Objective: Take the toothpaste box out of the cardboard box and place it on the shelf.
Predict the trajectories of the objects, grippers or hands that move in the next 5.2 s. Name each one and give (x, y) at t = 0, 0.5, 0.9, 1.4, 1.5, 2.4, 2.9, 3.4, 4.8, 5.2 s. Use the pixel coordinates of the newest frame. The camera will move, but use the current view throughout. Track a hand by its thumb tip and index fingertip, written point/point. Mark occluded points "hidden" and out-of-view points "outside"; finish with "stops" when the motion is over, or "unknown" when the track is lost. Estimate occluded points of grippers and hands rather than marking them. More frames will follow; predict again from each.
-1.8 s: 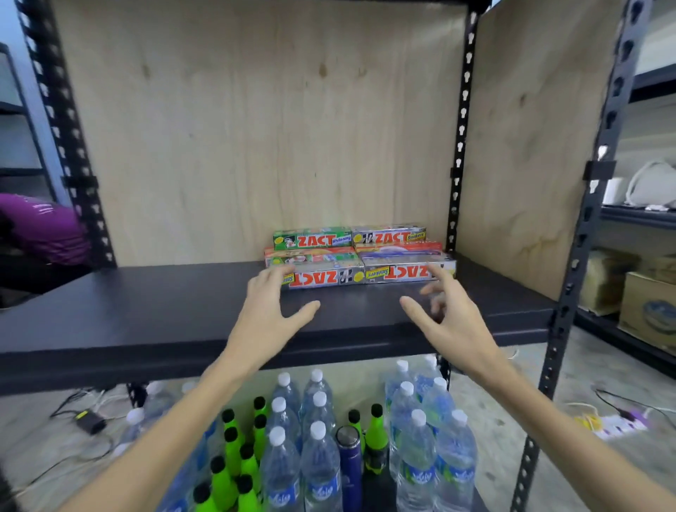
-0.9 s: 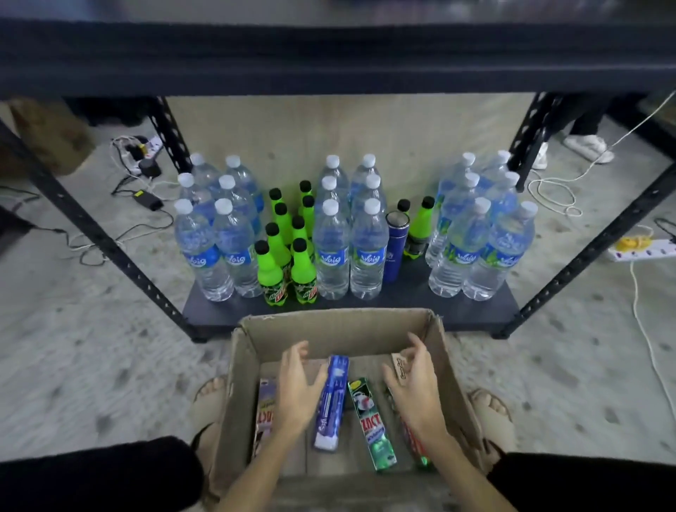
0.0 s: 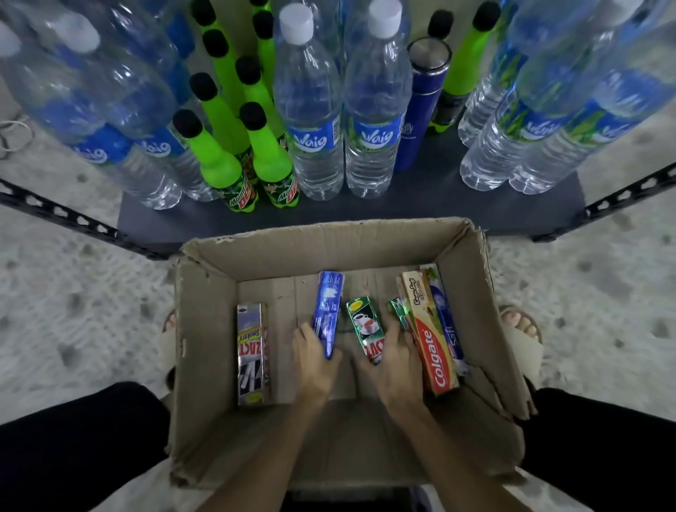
blue Safi toothpaste box: (327, 314) (315, 309) (287, 286) hidden hidden hidden hidden hidden hidden hidden
green Zact toothpaste box: (369, 334) (377, 306) (460, 279) hidden hidden hidden hidden hidden hidden hidden
silver Zact Smokers toothpaste box: (251, 354) (251, 354) hidden hidden hidden hidden hidden hidden (250, 334) (274, 332)
cream and red Colgate toothpaste box: (427, 331) (427, 331) (427, 331) hidden hidden hidden hidden hidden (420, 314) (417, 318)
left hand: (337, 356)/(315, 329) (333, 351)/(302, 307) (308, 336)/(260, 283) unknown
right hand: (353, 346)/(391, 312) (370, 339)/(392, 295) (435, 314)/(470, 225) unknown

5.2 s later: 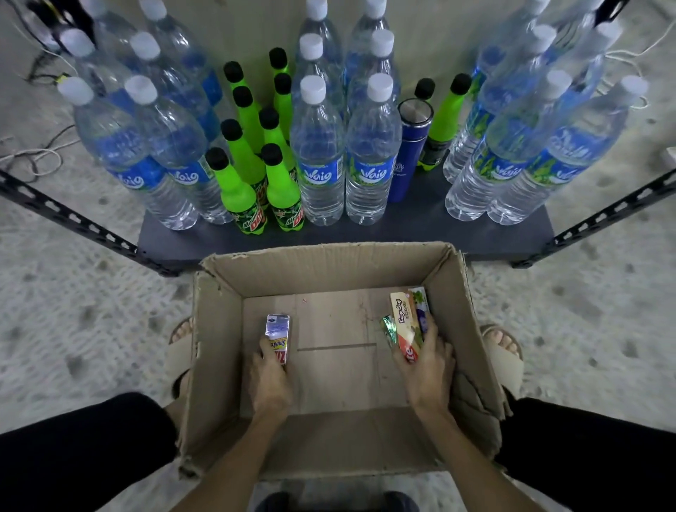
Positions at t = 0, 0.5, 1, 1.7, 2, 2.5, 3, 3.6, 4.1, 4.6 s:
silver Zact Smokers toothpaste box: (276, 345) (316, 314) (289, 243) hidden hidden hidden hidden hidden hidden hidden
cream and red Colgate toothpaste box: (408, 333) (388, 319) (457, 245) hidden hidden hidden hidden hidden hidden hidden
blue Safi toothpaste box: (421, 309) (421, 309) (421, 309) (421, 309) (421, 309) (421, 309) (421, 309) (421, 309) (421, 309) (417, 323)
left hand: (283, 367)/(265, 349) (319, 340)/(302, 312) (295, 286)/(257, 230) unknown
right hand: (395, 353)/(428, 319) (384, 349)/(408, 312) (446, 299)/(467, 238) unknown

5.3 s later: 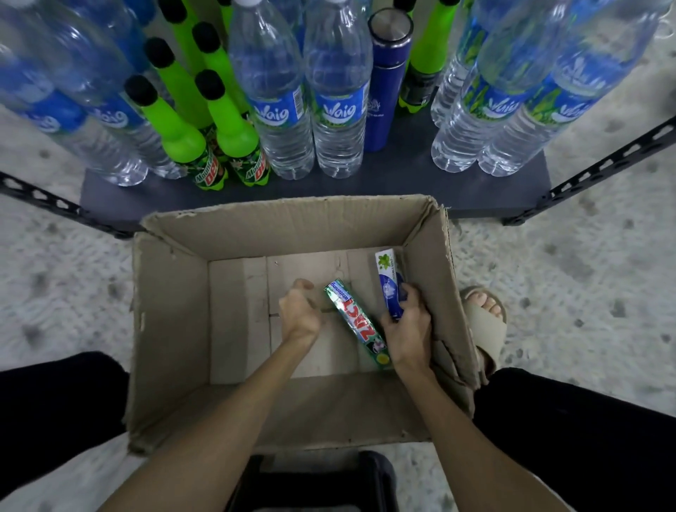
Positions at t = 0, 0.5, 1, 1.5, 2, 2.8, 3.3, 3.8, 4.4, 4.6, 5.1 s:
green Zact toothpaste box: (357, 322) (344, 327) (316, 335) (317, 337) (316, 337) (307, 311) (199, 221) hidden hidden hidden hidden
blue Safi toothpaste box: (390, 285) (342, 287) (329, 298) (327, 290) (333, 286) (344, 275) (441, 76) hidden hidden hidden hidden
left hand: (313, 315)/(316, 293) (336, 304)/(322, 291) (305, 318)/(281, 315) (305, 308)/(269, 306) (303, 351)/(296, 304) (278, 323)/(276, 286) (141, 268)/(101, 138) unknown
right hand: (386, 315)/(401, 285) (357, 314)/(368, 288) (353, 301)/(353, 283) (334, 320)/(353, 282) (349, 323)/(363, 279) (361, 300)/(364, 264) unknown

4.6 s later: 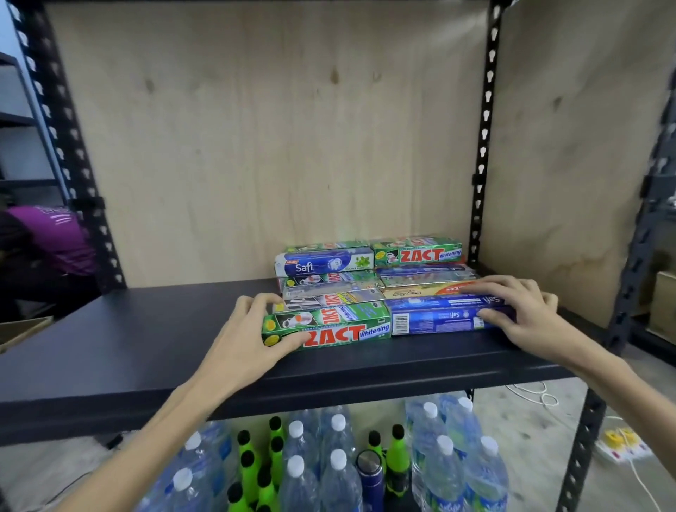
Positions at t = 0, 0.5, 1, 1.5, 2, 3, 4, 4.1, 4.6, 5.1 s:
green Zact toothpaste box: (326, 325) (326, 325) (276, 334) (175, 322) (169, 287) (164, 279) stops
green Zact toothpaste box: (327, 246) (327, 246) (327, 246) (327, 246) (327, 246) (327, 246) (323, 246) (322, 247) (294, 251) (223, 250)
left hand: (306, 336)/(284, 303) (301, 344)/(291, 298) (242, 352)/(234, 312) (136, 338)/(133, 313) (140, 294)/(133, 276) (202, 289)/(202, 279) (297, 247)/(294, 246) (292, 246)/(291, 246) (259, 259)/(262, 253) (191, 254)/(175, 243)
right hand: (479, 309)/(463, 289) (375, 325)/(371, 289) (308, 341)/(313, 304) (195, 326)/(205, 296) (185, 286)/(195, 273) (218, 286)/(222, 263) (332, 242)/(353, 242) (329, 241)/(347, 242) (305, 241)/(321, 235) (245, 250)/(259, 232)

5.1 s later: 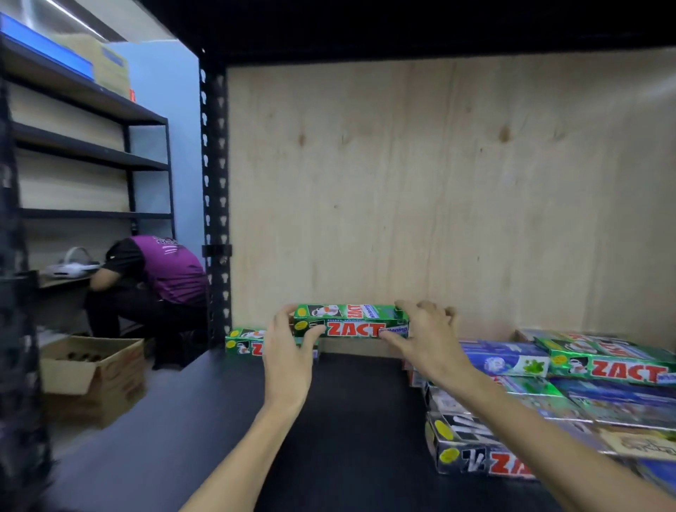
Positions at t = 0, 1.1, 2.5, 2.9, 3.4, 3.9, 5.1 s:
green Zact toothpaste box: (613, 362) (613, 362) (613, 362) (615, 362) (664, 347) (458, 374) (255, 371)
green Zact toothpaste box: (350, 321) (265, 356) stops
left hand: (320, 324)/(302, 308) (242, 366)/(223, 336) (551, 355)/(511, 324) (589, 362)/(547, 349) (604, 335)/(579, 317) (402, 362)/(394, 343) (227, 372)/(212, 345)
right hand: (380, 328)/(394, 305) (290, 362)/(306, 349) (608, 363)/(631, 326) (636, 370)/(662, 342) outside (487, 397)/(513, 368) (286, 385)/(298, 369)

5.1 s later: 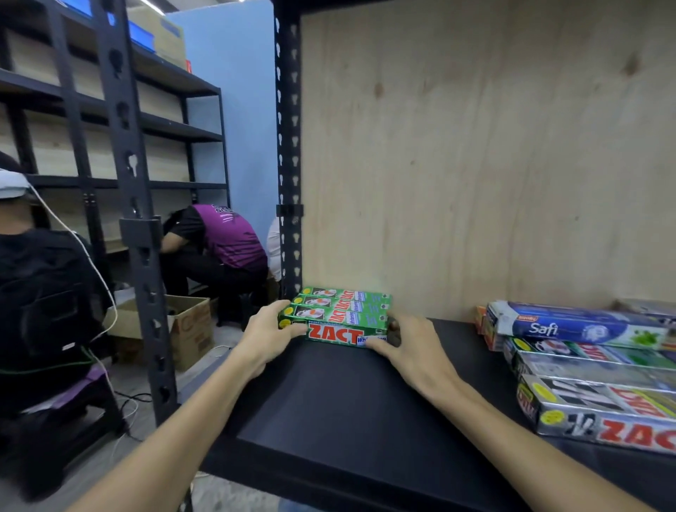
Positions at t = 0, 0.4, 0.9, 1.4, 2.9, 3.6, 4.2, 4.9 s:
green Zact toothpaste box: (586, 350) (586, 350) (586, 350) (586, 350) (410, 368) (329, 346) (325, 343) (343, 345)
left hand: (307, 325)/(290, 300) (306, 324)/(283, 297) (337, 357)/(302, 300) (411, 392)/(391, 350) (374, 363)/(362, 338) (293, 354)/(273, 316) (303, 344)/(282, 310) (338, 350)/(311, 296)
right hand: (366, 339)/(375, 326) (367, 336)/(378, 323) (377, 351)/(401, 325) (523, 411)/(539, 372) (441, 370)/(449, 363) (360, 361)/(388, 318) (360, 359)/(383, 320) (388, 355)/(423, 315)

